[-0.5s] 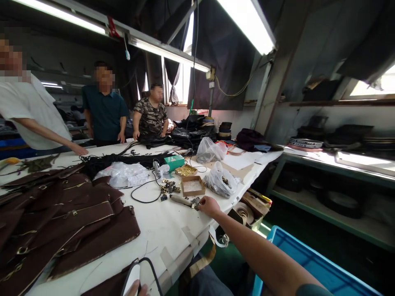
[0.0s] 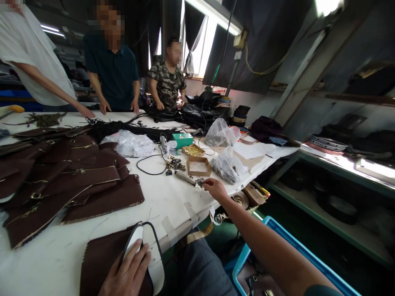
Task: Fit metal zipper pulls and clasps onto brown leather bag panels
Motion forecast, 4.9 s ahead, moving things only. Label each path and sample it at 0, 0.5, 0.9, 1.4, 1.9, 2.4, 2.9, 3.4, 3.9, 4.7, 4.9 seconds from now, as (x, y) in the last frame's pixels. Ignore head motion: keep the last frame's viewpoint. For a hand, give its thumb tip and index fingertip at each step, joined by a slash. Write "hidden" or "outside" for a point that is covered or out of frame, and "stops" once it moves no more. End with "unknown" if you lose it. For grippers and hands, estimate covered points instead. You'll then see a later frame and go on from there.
small metal backing plate: (201, 183) (188, 184) (152, 243) (152, 252) stops
wrapped-handle metal tool: (185, 178) (185, 178) (185, 178) (185, 178) (185, 178) (185, 178) (180, 173) (159, 213) (154, 218) (161, 226) (163, 229)
right hand: (204, 185)/(203, 184) (192, 185)/(191, 185) (152, 242)/(149, 243) (152, 247)/(147, 251) (154, 245)/(149, 248) (176, 203)/(176, 194) (179, 179)/(180, 174) (153, 198)/(150, 204) (134, 207)/(142, 216) unknown

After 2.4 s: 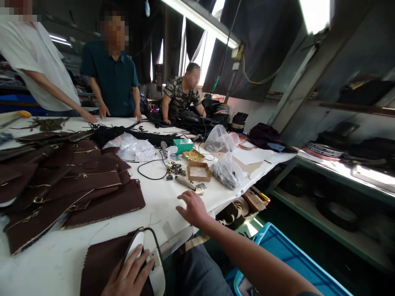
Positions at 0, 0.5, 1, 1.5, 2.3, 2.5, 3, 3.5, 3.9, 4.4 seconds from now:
brown leather bag panel: (118, 267) (121, 270) (120, 274) (118, 273) (118, 276) (118, 273) (121, 278) (174, 283) (174, 291) (171, 274)
small metal backing plate: (152, 261) (152, 261) (152, 261) (152, 261) (152, 261) (152, 261) (152, 261) (158, 264) (156, 273) hidden
wrapped-handle metal tool: (185, 183) (181, 178) (160, 218) (154, 223) (161, 232) (163, 235) (171, 264) (165, 246) (145, 230) (162, 224)
left hand: (138, 277)/(154, 258) (149, 292)/(154, 259) outside/(153, 258) (154, 295)/(153, 259) outside/(150, 260) outside/(149, 261) outside/(156, 259) (154, 279)/(156, 271) (160, 280)/(164, 283) (147, 267)/(154, 265)
right hand: (177, 208)/(177, 199) (180, 184)/(180, 179) (156, 203)/(152, 208) (137, 211)/(145, 220) unknown

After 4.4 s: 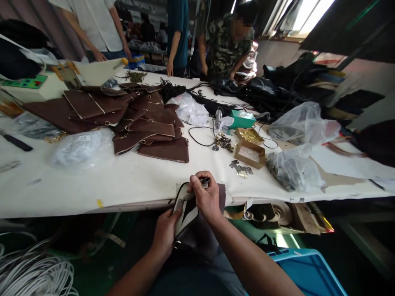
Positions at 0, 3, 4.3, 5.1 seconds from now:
brown leather bag panel: (199, 222) (184, 217) (178, 217) (180, 215)
wrapped-handle metal tool: (202, 183) (205, 163) stops
curled white tape strip: (248, 210) (251, 208) (241, 214) (241, 218)
left hand: (184, 205)/(187, 208) (184, 196)/(180, 196) (183, 193)/(188, 191) (188, 196)/(184, 193)
right hand: (192, 175)/(195, 181) (254, 206)/(254, 213) (188, 196)/(190, 198) (192, 197)/(194, 198)

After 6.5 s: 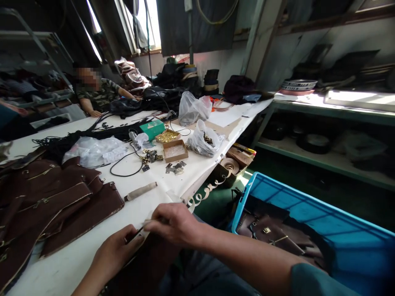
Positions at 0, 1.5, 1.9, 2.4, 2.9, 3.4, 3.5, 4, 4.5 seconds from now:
brown leather bag panel: (148, 263) hidden hidden hidden hidden (245, 226) stops
brown leather bag panel: (52, 204) (52, 204) (52, 203) (56, 199) (98, 247) (96, 242) stops
brass clasp: hidden hidden hidden (140, 165) (118, 193) (111, 247) (113, 250) (118, 251) (114, 254)
left hand: (141, 235)/(134, 243) (102, 220)/(108, 214) (58, 210)/(58, 202) (50, 197)/(57, 195) (118, 245)/(121, 235) (109, 255)/(119, 244) (110, 259)/(120, 247) (114, 260)/(119, 245) (104, 255)/(107, 246)

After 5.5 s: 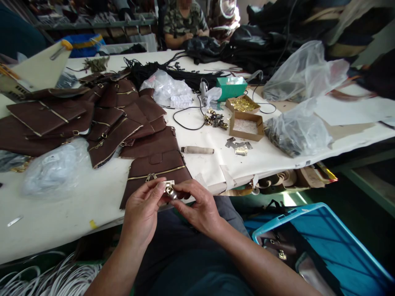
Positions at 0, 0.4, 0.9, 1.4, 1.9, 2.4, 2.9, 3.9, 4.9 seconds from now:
brown leather bag panel: (154, 171) (154, 171) (154, 171) (154, 171) (154, 171) (154, 171) (154, 171) (155, 174) (153, 203)
brass clasp: (170, 190) (179, 192) (183, 199) (176, 201) (174, 209) (176, 225) (180, 216) (169, 178) (161, 191)
left hand: (165, 183)/(163, 179) (173, 189)/(174, 185) (183, 204)/(182, 200) (169, 198)/(177, 202) (172, 206)/(172, 205) (176, 214)/(175, 220) (174, 228)/(173, 220) (155, 163)/(151, 155) (144, 190)/(151, 175)
right hand: (173, 202)/(172, 191) (185, 191)/(182, 199) (188, 199)/(187, 195) (178, 207)/(179, 207) (173, 219)/(177, 216) (176, 234)/(179, 234) (180, 222)/(186, 223) (166, 180)/(171, 185) (162, 194)/(167, 198)

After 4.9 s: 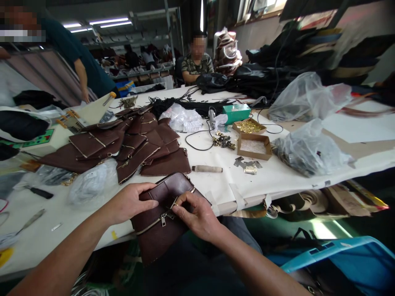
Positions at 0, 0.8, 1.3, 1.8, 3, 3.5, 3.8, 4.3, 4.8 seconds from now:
brown leather bag panel: (167, 215) (169, 239) (173, 240) (170, 254) (172, 257) (172, 256) (174, 250) (173, 271) (168, 283)
brass clasp: (174, 204) (174, 216) (177, 222) (180, 220) (187, 223) (186, 223) (184, 222) (171, 240) (169, 238)
left hand: (160, 203)/(165, 190) (165, 221)/(176, 202) (168, 229)/(183, 208) (172, 230)/(173, 224) (174, 235)/(178, 228) (175, 236)/(179, 224) (171, 231)/(178, 219) (164, 248)/(171, 227) (167, 241)/(168, 235)
right hand: (174, 206)/(178, 211) (175, 220)/(180, 226) (179, 226)/(183, 233) (181, 226)/(185, 228) (185, 230)/(190, 228) (180, 232)/(188, 231) (174, 233)/(185, 230) (176, 231)/(182, 226) (171, 231)/(179, 225)

